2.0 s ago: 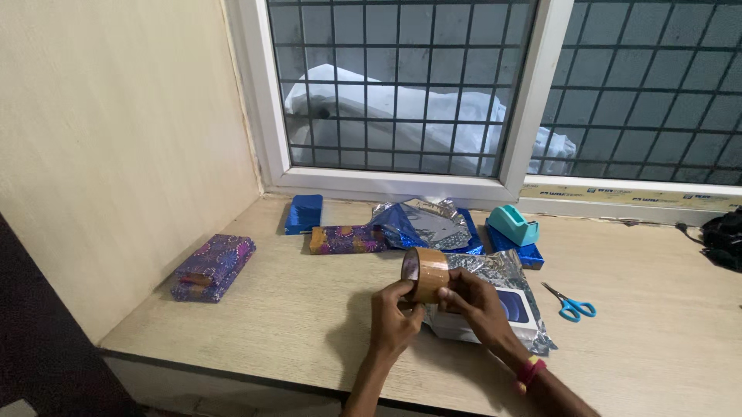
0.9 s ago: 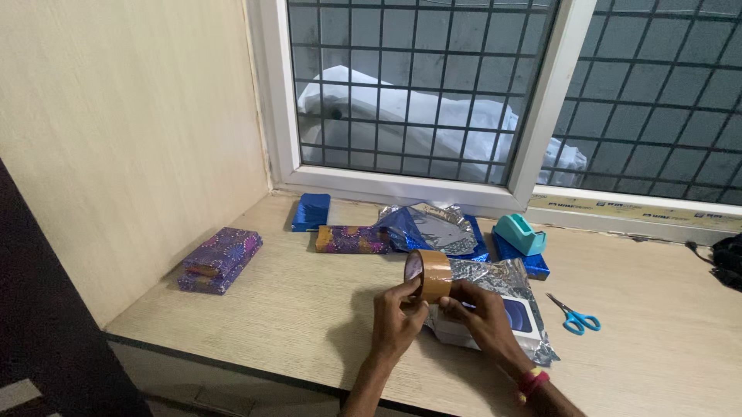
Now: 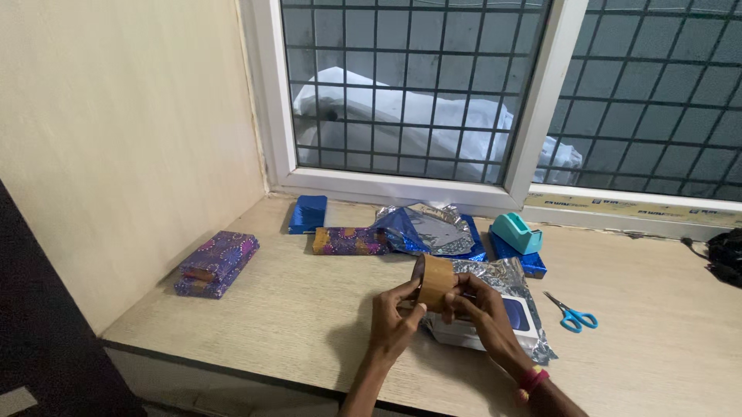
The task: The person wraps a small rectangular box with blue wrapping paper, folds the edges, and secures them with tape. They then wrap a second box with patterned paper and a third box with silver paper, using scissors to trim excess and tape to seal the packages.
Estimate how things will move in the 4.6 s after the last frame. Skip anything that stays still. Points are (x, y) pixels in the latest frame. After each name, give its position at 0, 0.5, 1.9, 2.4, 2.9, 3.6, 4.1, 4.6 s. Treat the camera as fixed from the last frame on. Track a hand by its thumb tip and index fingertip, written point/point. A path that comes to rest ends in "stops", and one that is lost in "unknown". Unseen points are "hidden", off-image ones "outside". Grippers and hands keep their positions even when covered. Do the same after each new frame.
left hand: (424, 308)/(422, 279) (427, 304)/(426, 281) (431, 312)/(432, 312) (428, 306)/(434, 305) (430, 310)/(434, 299) (434, 310)/(435, 298) (433, 311)/(435, 308) (436, 304)/(433, 313)
right hand: (451, 293)/(450, 292) (452, 299)/(452, 284) (456, 300)/(445, 280) (452, 298)/(439, 283) (451, 297)/(437, 285) (457, 292)/(441, 276) stops

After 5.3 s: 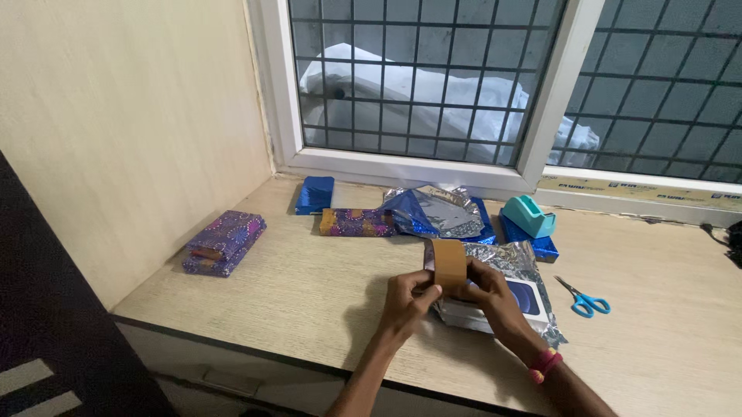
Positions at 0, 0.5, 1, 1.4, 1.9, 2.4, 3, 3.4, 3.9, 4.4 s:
brown packing tape roll: (446, 266) (437, 263) (431, 261) (439, 264) stops
left hand: (438, 290)/(439, 292) (433, 286)/(437, 277) (431, 283)/(430, 266) (428, 285)/(429, 259) (429, 284)/(430, 255) (432, 283)/(432, 262) (431, 280)/(432, 273) (442, 287)/(440, 285) (450, 293)/(441, 288) (450, 293)/(440, 292)
right hand: (457, 288)/(447, 262) (451, 285)/(442, 269) (448, 288)/(444, 271) (456, 278)/(447, 271) (454, 287)/(451, 258) (461, 278)/(450, 265) (459, 280)/(447, 260) (467, 273)/(451, 256) stops

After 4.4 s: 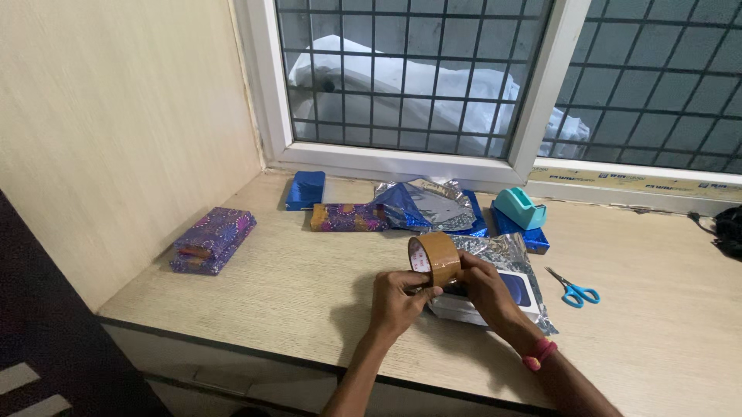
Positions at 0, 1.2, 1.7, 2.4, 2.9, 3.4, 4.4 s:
left hand: (445, 290)/(434, 289) (444, 292)/(435, 288) (444, 293)/(435, 288) (443, 293)/(436, 288) (443, 291)/(434, 290) (435, 277)/(424, 273) (434, 278)/(425, 274)
right hand: (461, 271)/(441, 254) (459, 274)/(440, 257) (462, 272)/(442, 257) (463, 274)/(442, 256) (460, 276)/(441, 255) (456, 270)/(451, 258) (454, 273)/(449, 268)

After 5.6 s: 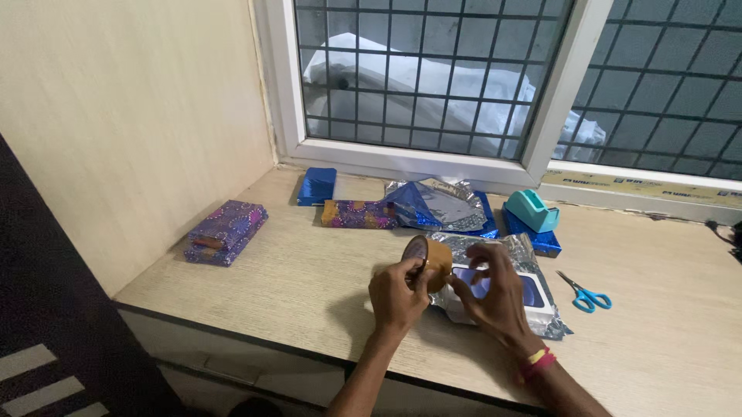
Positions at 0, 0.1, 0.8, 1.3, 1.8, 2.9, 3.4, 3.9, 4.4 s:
brown packing tape roll: (428, 263) (428, 264) (429, 264) (423, 267) (423, 265) (414, 266) (409, 265) (409, 267) (418, 270)
left hand: (432, 270)/(420, 264) (434, 271)/(421, 265) (440, 273)/(427, 269) (441, 269)/(424, 272) (438, 269)/(426, 264) (424, 264)/(423, 244) (434, 273)/(455, 268) (431, 276)/(454, 268) (407, 268)/(430, 247)
right hand: (448, 280)/(467, 254) (444, 284)/(459, 253) (452, 277)/(452, 270) (453, 273)/(453, 273) (451, 274)/(453, 270) (463, 263)/(458, 261) (463, 265)/(461, 263) (470, 260)/(473, 253) (528, 262)/(531, 255)

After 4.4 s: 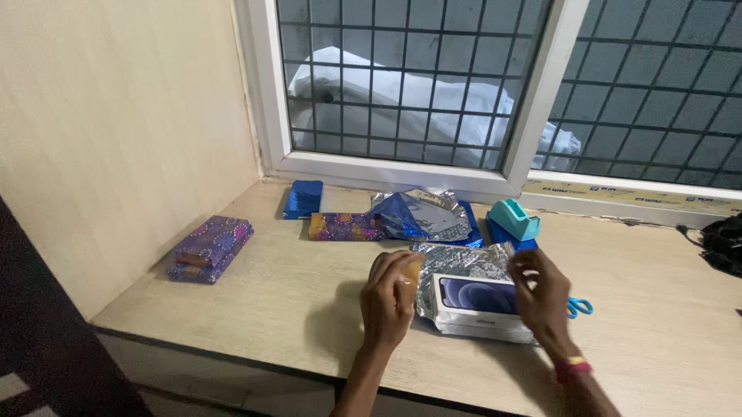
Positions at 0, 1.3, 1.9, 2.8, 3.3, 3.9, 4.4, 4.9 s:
brown packing tape roll: (405, 278) (396, 296) (399, 298) (403, 301) stops
blue-handled scissors: (573, 305) (596, 315) (567, 282) (447, 288) (446, 284) (446, 285) (446, 289) (436, 288)
left hand: (395, 277)/(416, 255) (398, 270)/(379, 243) (402, 273)/(400, 255) (401, 274)/(405, 257) (399, 274)/(404, 259) (401, 274)/(403, 261) (403, 273)/(401, 256) (397, 267)/(399, 254)
right hand: (512, 267)/(514, 260) (608, 316)/(598, 300) (579, 296)/(567, 282) (459, 299)/(443, 278) (465, 293)/(442, 277) (462, 295)/(445, 277) (461, 300)/(444, 279) (451, 297)/(435, 281)

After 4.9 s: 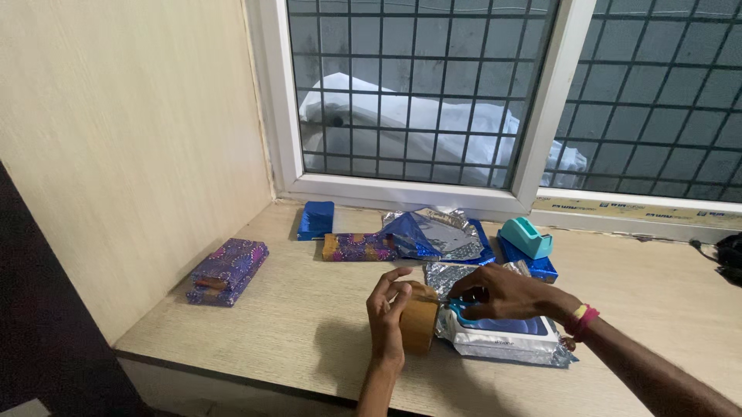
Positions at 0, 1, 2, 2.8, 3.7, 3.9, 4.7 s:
brown packing tape roll: (417, 323) (423, 323) (396, 297) (392, 298) stops
left hand: (410, 284)/(412, 271) (424, 309)/(407, 268) (421, 310)/(413, 265) (420, 314)/(414, 275) (412, 308)/(396, 277) (411, 311)/(399, 277) (402, 299)/(402, 299)
right hand: (464, 314)/(448, 298) (466, 295)/(453, 290) (466, 314)/(463, 293) (432, 305)/(437, 291) (440, 298)/(448, 287) (439, 299)/(446, 287) (457, 310)/(435, 284)

